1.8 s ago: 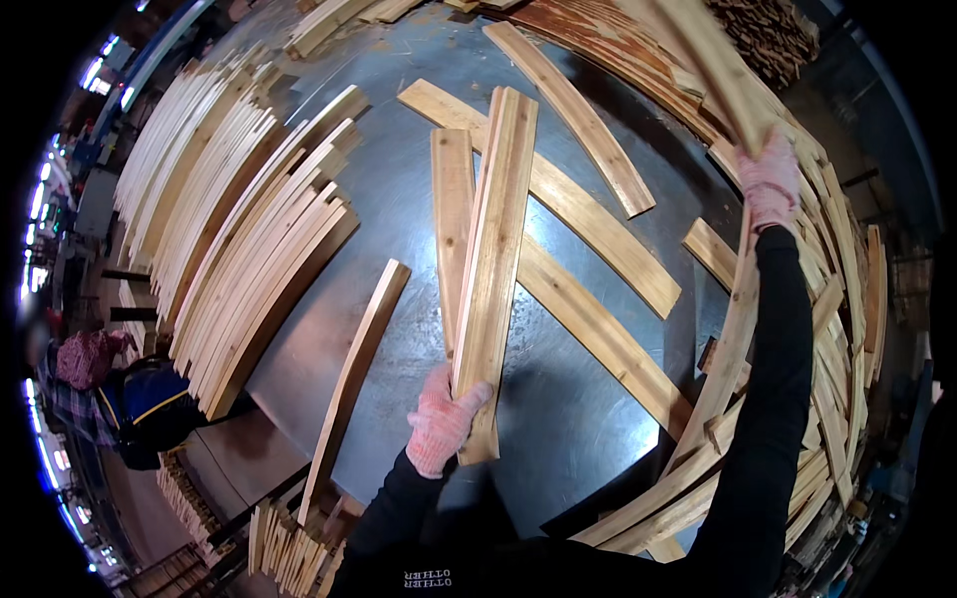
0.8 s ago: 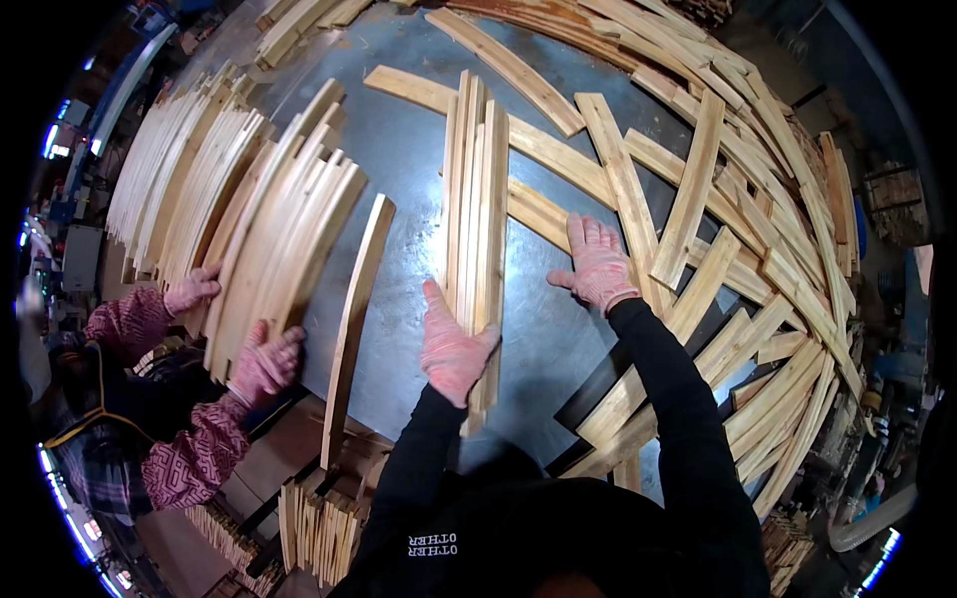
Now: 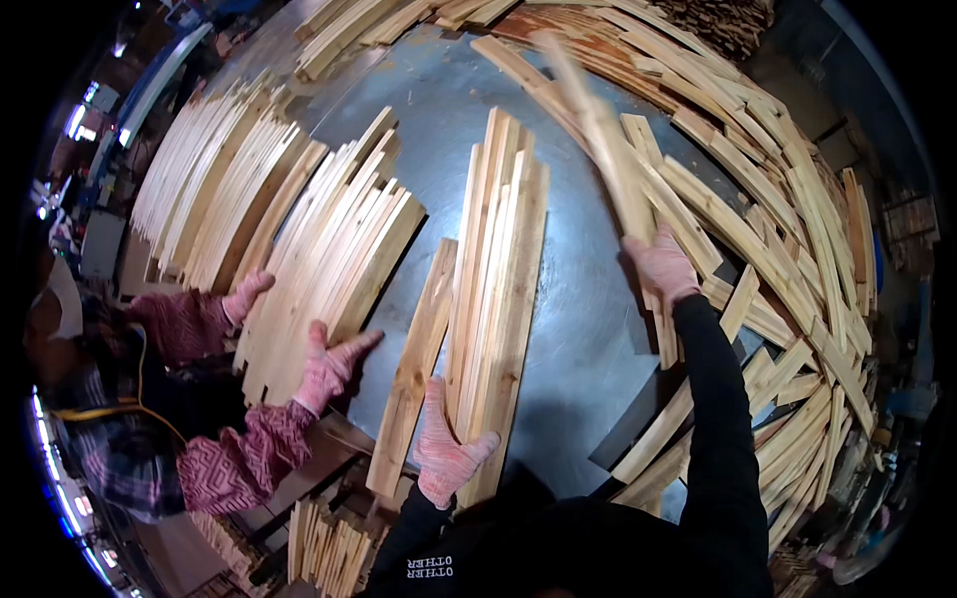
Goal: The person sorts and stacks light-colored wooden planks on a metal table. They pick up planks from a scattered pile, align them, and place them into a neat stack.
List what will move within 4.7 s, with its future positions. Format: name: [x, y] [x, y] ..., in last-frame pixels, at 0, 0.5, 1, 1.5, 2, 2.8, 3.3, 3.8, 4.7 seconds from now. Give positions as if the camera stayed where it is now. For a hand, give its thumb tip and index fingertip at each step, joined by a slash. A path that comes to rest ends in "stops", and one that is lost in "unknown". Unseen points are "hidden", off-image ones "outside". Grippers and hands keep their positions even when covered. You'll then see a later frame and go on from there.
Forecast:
bundle of pale wooden planks: [493, 292] [531, 338] [545, 299] [421, 322] [319, 221] [332, 221] stops
knotty wooden plank: [601, 142] [586, 346] [566, 277] hidden hidden hidden hidden hidden hidden
pale wooden plank: [621, 172] [594, 365] hidden hidden hidden hidden hidden hidden hidden
small stack of wooden planks: hidden hidden hidden hidden hidden [580, 271] [539, 260] [572, 297] [521, 275]
tan wooden plank: hidden hidden hidden hidden hidden hidden [675, 238] [604, 343] hidden
reddish wooden plank: hidden hidden hidden hidden hidden [684, 210] [684, 210] [663, 225] [494, 279]
wide pale wooden plank: hidden hidden hidden hidden hidden [603, 144] [603, 144] [603, 144] [572, 135]
left hand: [492, 437]/[434, 380] [522, 392]/[474, 341] [545, 396]/[486, 346] [407, 341]/[419, 306] [326, 338]/[301, 307] [555, 316]/[546, 262] [539, 315]/[535, 310] [588, 347]/[587, 339] [543, 338]/[541, 322]
right hand: [628, 241]/[665, 215] [553, 397]/[562, 386] [554, 302]/[563, 293] [480, 317]/[485, 270] [340, 309]/[360, 276] [679, 274]/[670, 242] [714, 313]/[725, 289] [707, 268]/[718, 227] [596, 225]/[617, 186]

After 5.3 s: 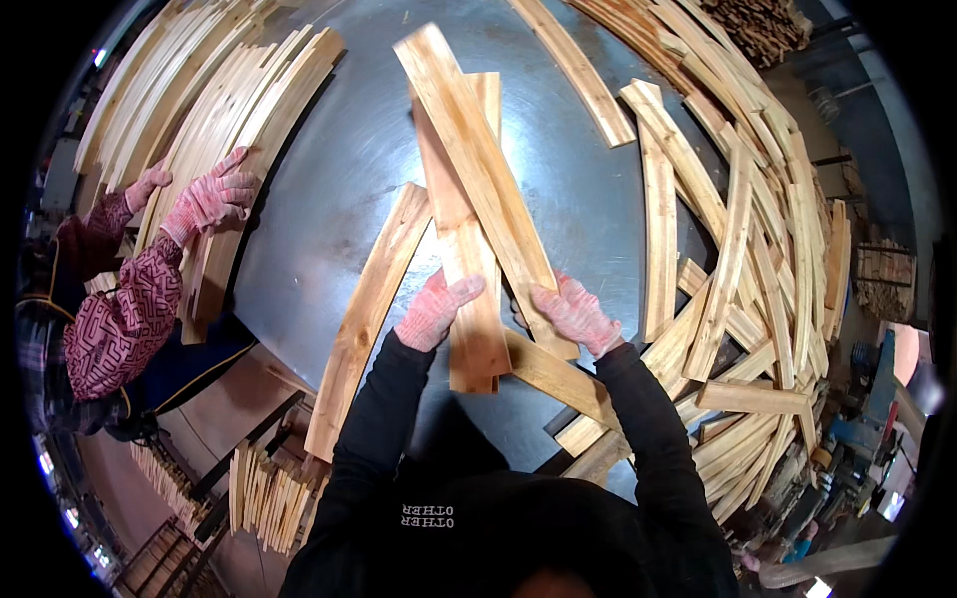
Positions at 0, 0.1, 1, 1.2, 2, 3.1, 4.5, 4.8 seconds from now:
knotty curved wooden plank: [366, 314] [366, 314] [366, 314] [366, 314] [366, 314] [366, 314] [390, 242] [348, 308]
small stack of wooden planks: [481, 239] [469, 242] [488, 159] [483, 200] [356, 154] [305, 198] hidden hidden
reddish wooden plank: [464, 247] [459, 233] [451, 129] [450, 134] hidden hidden hidden hidden
wide pale wooden plank: [481, 179] [482, 175] [460, 189] [452, 176] hidden hidden hidden hidden
curved wooden plank: [576, 67] [576, 67] [558, 74] [515, 172] hidden hidden hidden hidden
yellowish wooden plank: [565, 383] [565, 383] [565, 383] [565, 383] [514, 371] [477, 279] [398, 244] [387, 318]
small bunch of wooden planks: hidden hidden hidden hidden hidden hidden [696, 249] [532, 274]
pale wooden plank: hidden hidden hidden hidden hidden hidden [600, 343] [613, 318]
left hand: [474, 276]/[481, 260] [460, 253]/[473, 241] [482, 211]/[494, 206] [465, 199]/[498, 191] [332, 243]/[289, 186] [270, 232]/[267, 235] [367, 333]/[347, 285] [511, 337]/[518, 312]
right hand: [531, 292]/[529, 277] [516, 294]/[534, 286] [583, 145]/[600, 126] [562, 264]/[575, 224] [509, 407]/[523, 363] [282, 285]/[316, 243] [641, 285]/[687, 278] [552, 369]/[593, 346]

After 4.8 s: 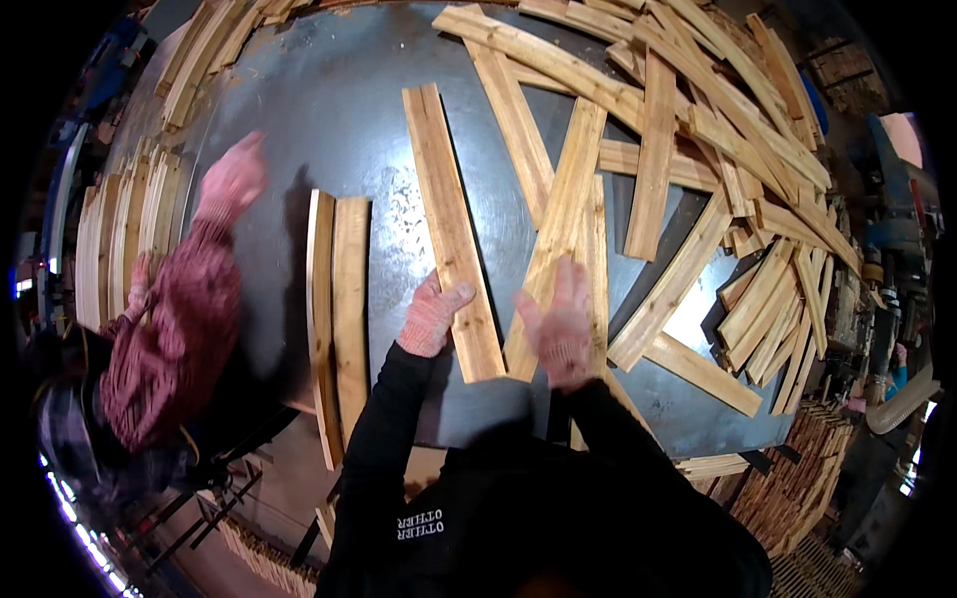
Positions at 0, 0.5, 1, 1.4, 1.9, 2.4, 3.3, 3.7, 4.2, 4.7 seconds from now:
knotty curved wooden plank: [318, 321] [318, 321] [318, 321] [318, 321] [318, 321] [318, 321] [403, 326] [358, 307] hidden hidden
yellowish wooden plank: [353, 306] [353, 306] [353, 306] [353, 306] [353, 306] [353, 306] [353, 306] [353, 306] [353, 306] [461, 300]
small bunch of wooden planks: [453, 232] [448, 272] [440, 320] [448, 320] [447, 349] [467, 271] [355, 300] [346, 304] [364, 342] [364, 342]
pale wooden plank: [558, 232] [552, 225] [554, 232] [537, 365] [450, 352] hidden hidden hidden hidden hidden
long curved wooden plank: hidden hidden hidden hidden [470, 225] [558, 244] [558, 244] [554, 219] [583, 316] [579, 306]
reddish wooden plank: hidden hidden hidden hidden hidden [627, 258] [627, 258] [627, 258] [627, 258] [625, 280]
left hand: [463, 294]/[460, 270] [462, 346]/[454, 328] [446, 378]/[454, 345] [382, 383]/[448, 371] [441, 415]/[458, 377] [484, 404]/[444, 342] [371, 398]/[332, 367] [378, 396]/[327, 374] [463, 380]/[433, 348] [500, 422]/[454, 387]
right hand: [515, 304]/[544, 265] [555, 333]/[597, 275] [614, 354]/[641, 294] [649, 359]/[633, 346] [557, 300]/[553, 251] [459, 363]/[494, 319] [407, 396]/[420, 365] [563, 293]/[584, 249] [613, 354]/[578, 353] [594, 363]/[625, 316]

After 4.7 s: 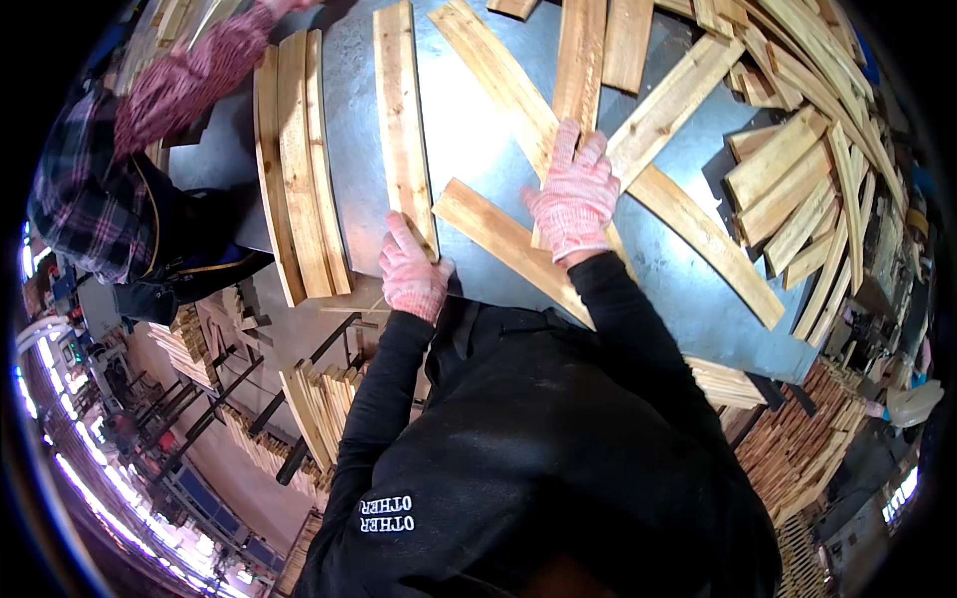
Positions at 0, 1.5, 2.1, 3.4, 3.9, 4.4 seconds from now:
yellowish wooden plank: [404, 127] [449, 106] hidden hidden hidden hidden
reddish wooden plank: [577, 82] [504, 149] hidden hidden hidden hidden
bundle of curved wooden planks: hidden hidden [453, 104] [428, 133] [386, 139] [423, 149]
knotty pale wooden plank: [670, 108] [670, 108] [670, 109] [468, 109] hidden hidden
tan wooden plank: [706, 242] [706, 242] [706, 242] [442, 118] hidden hidden
bunch of wide wooden planks: hidden hidden hidden hidden [862, 208] [871, 232]
left hand: [444, 263]/[386, 215] [485, 207]/[448, 177] [463, 226]/[401, 193] [445, 273]/[372, 222] [415, 258]/[349, 213] [403, 294]/[365, 235]
right hand: [547, 186]/[583, 127] [500, 219]/[492, 204] [647, 166]/[606, 105] [438, 158]/[460, 162] [770, 146]/[788, 128] [843, 251]/[852, 262]

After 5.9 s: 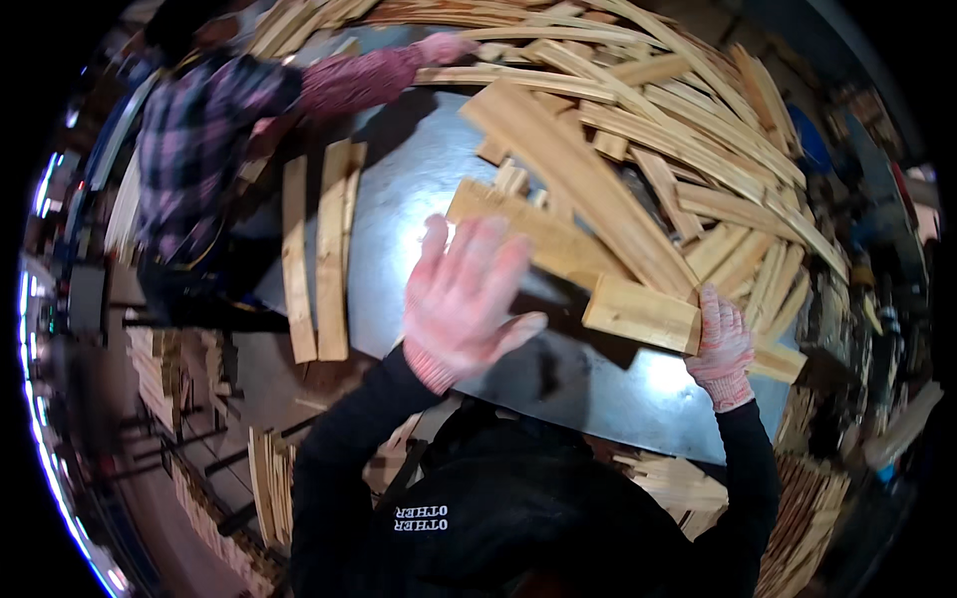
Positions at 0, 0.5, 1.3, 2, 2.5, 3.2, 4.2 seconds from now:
bundle of curved wooden planks: hidden [430, 319] [430, 319] [430, 319] [430, 319] [430, 319] [448, 267]
bunch of wide wooden planks: [628, 247] [488, 245] [514, 206] [353, 246] [318, 241] [347, 217] hidden
brownish wooden plank: hidden hidden hidden hidden [609, 159] [548, 284] [596, 213]
left hand: [526, 321]/[514, 244] [424, 287]/[432, 240] [393, 322]/[368, 313] [356, 359]/[357, 324] [333, 328]/[325, 311] [353, 319]/[327, 299] [452, 348]/[408, 302]
right hand: [691, 343]/[706, 288] [651, 290]/[632, 220] [667, 282]/[659, 226] [410, 158]/[377, 162] [574, 135]/[582, 138] [547, 223]/[565, 236] [456, 324]/[488, 299]

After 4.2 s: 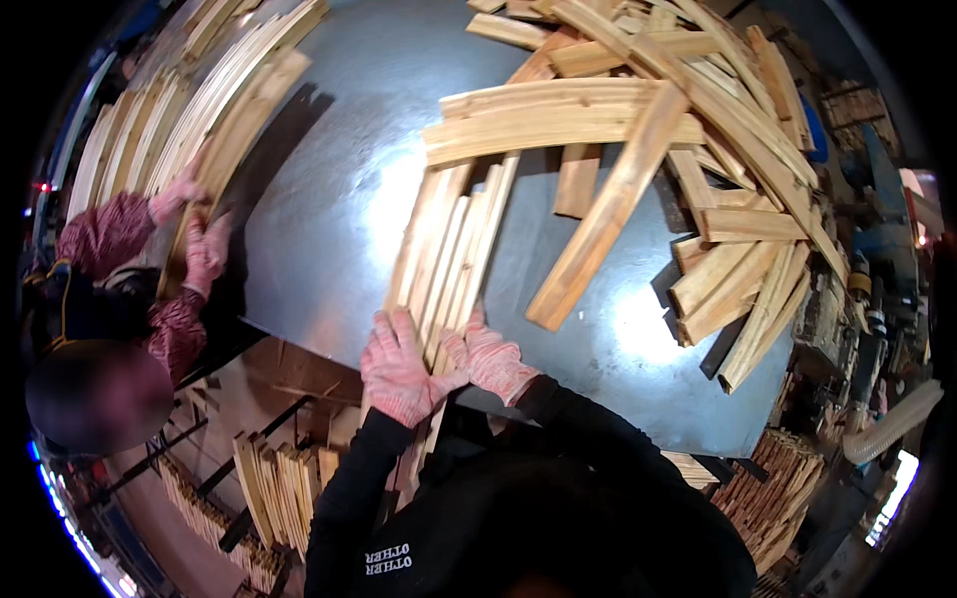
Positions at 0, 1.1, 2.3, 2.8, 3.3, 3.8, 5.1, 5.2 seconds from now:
bundle of curved wooden planks: [446, 277] [405, 286] [319, 298] [329, 320] [290, 331] [349, 297] hidden outside
brownish wooden plank: [613, 202] [461, 277] hidden hidden hidden hidden hidden hidden
reddish curved wooden plank: hidden [489, 62] [452, 281] [408, 312] [370, 325] hidden hidden hidden
pale curved wooden plank: hidden hidden hidden [365, 319] [334, 313] [268, 227] [88, 351] [88, 351]
left hand: [453, 365]/[398, 313] [433, 375]/[381, 320] [377, 350]/[314, 305] [314, 428]/[325, 416] [351, 472]/[326, 447] [255, 335]/[246, 329] unknown
right hand: [453, 330]/[486, 295] [582, 137]/[578, 68] [439, 281]/[465, 275] [344, 182]/[344, 149] [367, 143]/[368, 125] [418, 311]/[426, 291] outside outside

